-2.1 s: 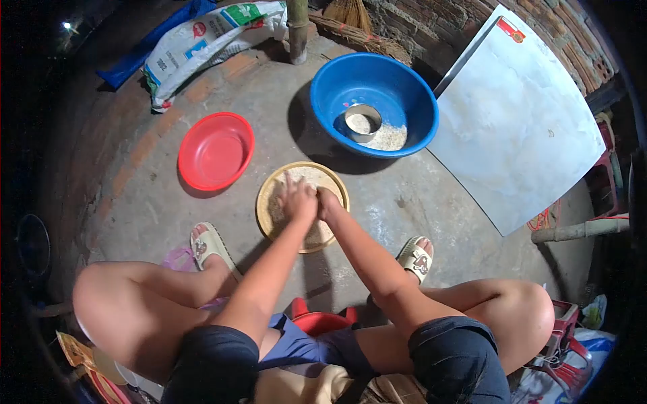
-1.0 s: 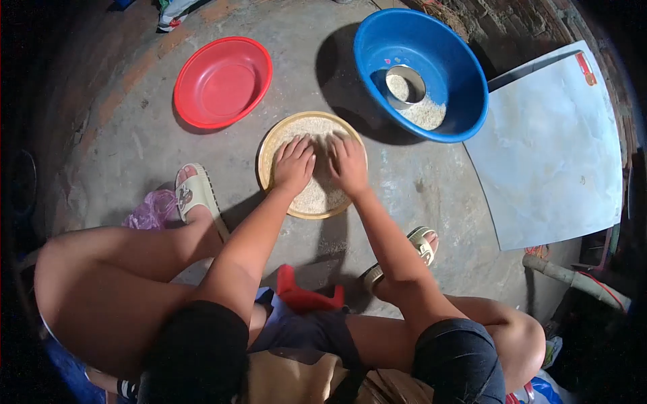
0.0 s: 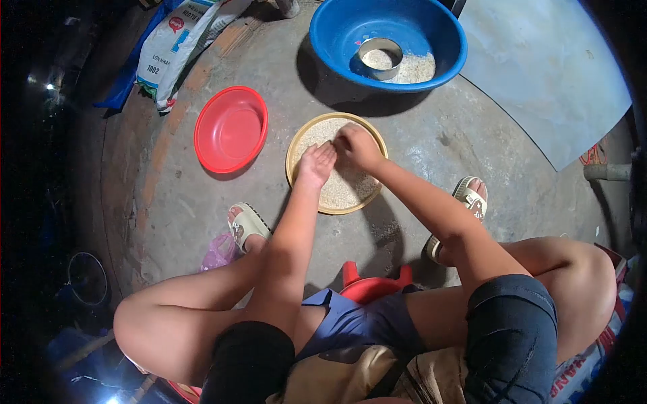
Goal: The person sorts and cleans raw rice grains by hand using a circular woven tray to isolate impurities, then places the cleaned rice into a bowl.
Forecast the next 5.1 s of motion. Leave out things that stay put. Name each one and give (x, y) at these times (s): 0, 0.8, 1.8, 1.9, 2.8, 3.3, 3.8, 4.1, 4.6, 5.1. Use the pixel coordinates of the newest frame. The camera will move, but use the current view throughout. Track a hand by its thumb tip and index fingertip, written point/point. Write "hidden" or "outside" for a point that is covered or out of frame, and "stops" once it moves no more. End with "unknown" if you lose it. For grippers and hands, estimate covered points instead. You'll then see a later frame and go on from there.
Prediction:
left hand: (315, 145)/(328, 143) (313, 146)/(324, 145) (292, 147)/(303, 144) (293, 152)/(305, 148) (294, 148)/(306, 144) (313, 144)/(323, 141) (345, 139)/(339, 131) (327, 178)/(321, 164) (339, 140)/(337, 136) (318, 170)/(315, 161)
right hand: (342, 146)/(341, 137) (328, 159)/(331, 152) (339, 211)/(331, 205) (336, 212)/(330, 205) (349, 188)/(338, 178) (327, 147)/(325, 141) (358, 133)/(346, 140) (363, 141)/(356, 149) (358, 144)/(346, 153) (363, 140)/(363, 153)

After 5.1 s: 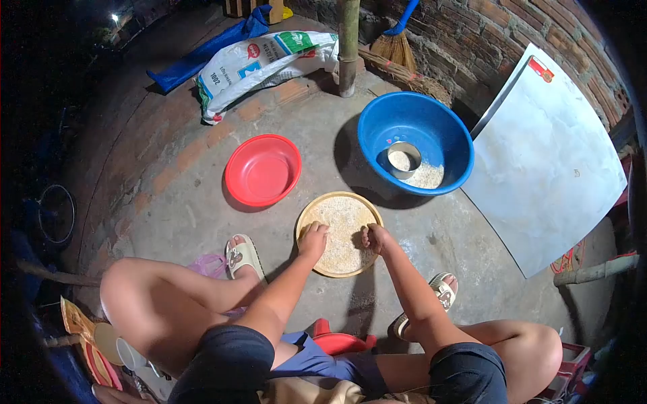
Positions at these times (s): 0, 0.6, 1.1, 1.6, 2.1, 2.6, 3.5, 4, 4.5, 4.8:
left hand: (325, 234)/(325, 226) (342, 226)/(338, 210) (339, 221)/(341, 219) (338, 235)/(338, 226) (367, 228)/(369, 220) (336, 235)/(337, 231) (341, 223)/(338, 220) (341, 237)/(340, 228) (358, 220)/(356, 210) (364, 250)/(368, 239)
right hand: (369, 222)/(366, 232) (367, 222)/(361, 229) (366, 222)/(358, 226) (372, 219)/(365, 225) (372, 219)/(358, 224) (374, 221)/(368, 227) (373, 223)/(371, 228) (373, 223)/(374, 229) (375, 223)/(362, 226) (376, 223)/(380, 228)

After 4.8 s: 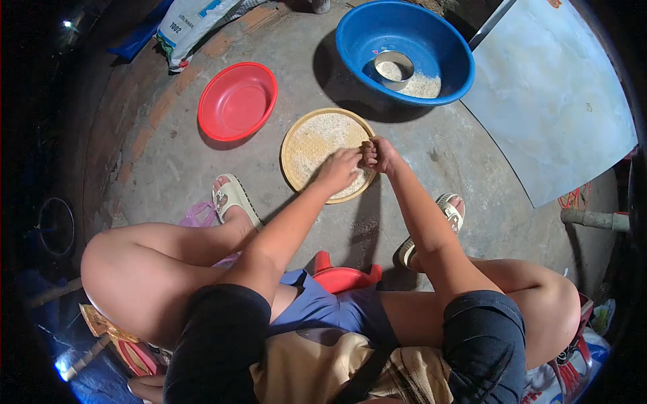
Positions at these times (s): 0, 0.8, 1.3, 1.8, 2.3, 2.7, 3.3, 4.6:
left hand: (358, 170)/(361, 157) (355, 135)/(357, 125) (356, 189)/(361, 182) (359, 138)/(358, 127) (356, 188)/(362, 181) (350, 137)/(350, 133) (341, 129)/(339, 120) (367, 146)/(371, 134)
right hand: (369, 139)/(373, 144) (372, 130)/(359, 132) (386, 133)/(384, 136) (369, 135)/(355, 139) (375, 135)/(373, 141) (371, 138)/(361, 140) (373, 140)/(368, 144) (373, 132)/(363, 138)

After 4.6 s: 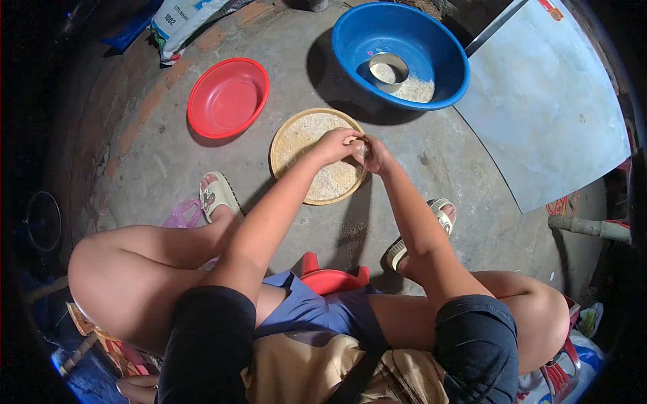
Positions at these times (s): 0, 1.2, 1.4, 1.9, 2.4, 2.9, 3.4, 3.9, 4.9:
round yellow woven tray: (318, 157) (318, 157) (318, 157) (318, 157) (318, 157) (318, 157) (340, 158) (324, 155) (312, 155)
left hand: (359, 148)/(363, 136) (317, 149)/(313, 130) (317, 149)/(312, 129) (316, 151)/(312, 132) (303, 123)/(311, 116) (295, 131)/(288, 124) (297, 154)/(289, 154) (280, 148)/(271, 150) (266, 149)/(260, 151)
right hand: (365, 135)/(355, 140) (416, 46)/(417, 48) (411, 32)/(400, 36) (383, 60)/(385, 60) (308, 140)/(315, 116) (352, 155)/(355, 132) (386, 150)/(390, 154) (371, 143)/(375, 146) (362, 141)/(365, 146)

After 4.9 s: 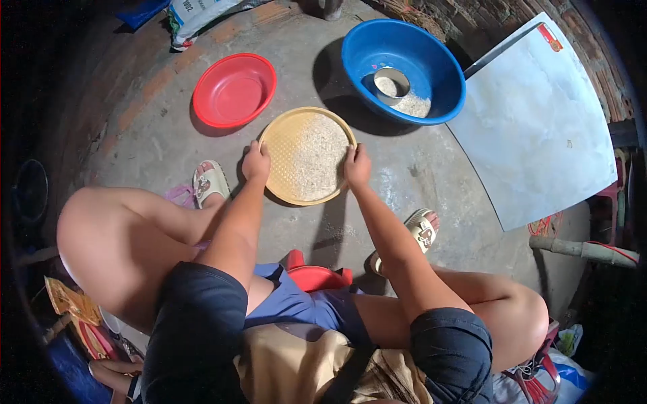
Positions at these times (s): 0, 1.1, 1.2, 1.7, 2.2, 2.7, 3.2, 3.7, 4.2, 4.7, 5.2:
round yellow woven tray: (308, 156) (328, 161) stops
left hand: (265, 144)/(259, 145) (288, 150)/(281, 143) (293, 149)/(288, 137) (338, 164)/(339, 143) (332, 179)/(325, 178) (356, 149)/(349, 150) (353, 160)/(356, 141) (331, 165)/(335, 161) (359, 151)/(361, 147) (324, 156)/(323, 138) (323, 153)/(321, 134)
right hand: (358, 147)/(360, 152) (369, 162)/(376, 152) (369, 161)/(375, 153) (369, 159)/(374, 156) (371, 157)/(378, 152) (349, 144)/(339, 143) (364, 152)/(364, 159) (365, 153)/(362, 158) (359, 143)/(349, 141) (367, 93)/(373, 99) (392, 77)/(409, 76)

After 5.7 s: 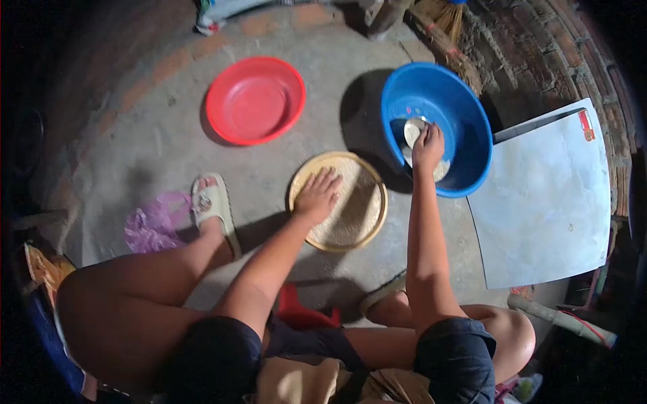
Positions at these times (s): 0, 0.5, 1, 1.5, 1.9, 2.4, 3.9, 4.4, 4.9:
left hand: (337, 193)/(338, 176) (329, 101)/(347, 97) (477, 129)/(445, 93) (354, 86)/(350, 84) (378, 165)/(380, 137) (327, 196)/(325, 177) (327, 172)/(337, 176) (323, 174)/(333, 180) (313, 170)/(325, 174)
right hand: (428, 128)/(430, 125) (337, 106)/(337, 99) (459, 112)/(436, 104) (374, 121)/(354, 91) (378, 148)/(380, 148) (334, 208)/(338, 200) (338, 188)/(342, 177) (352, 194)/(351, 189) (353, 200)/(359, 190)

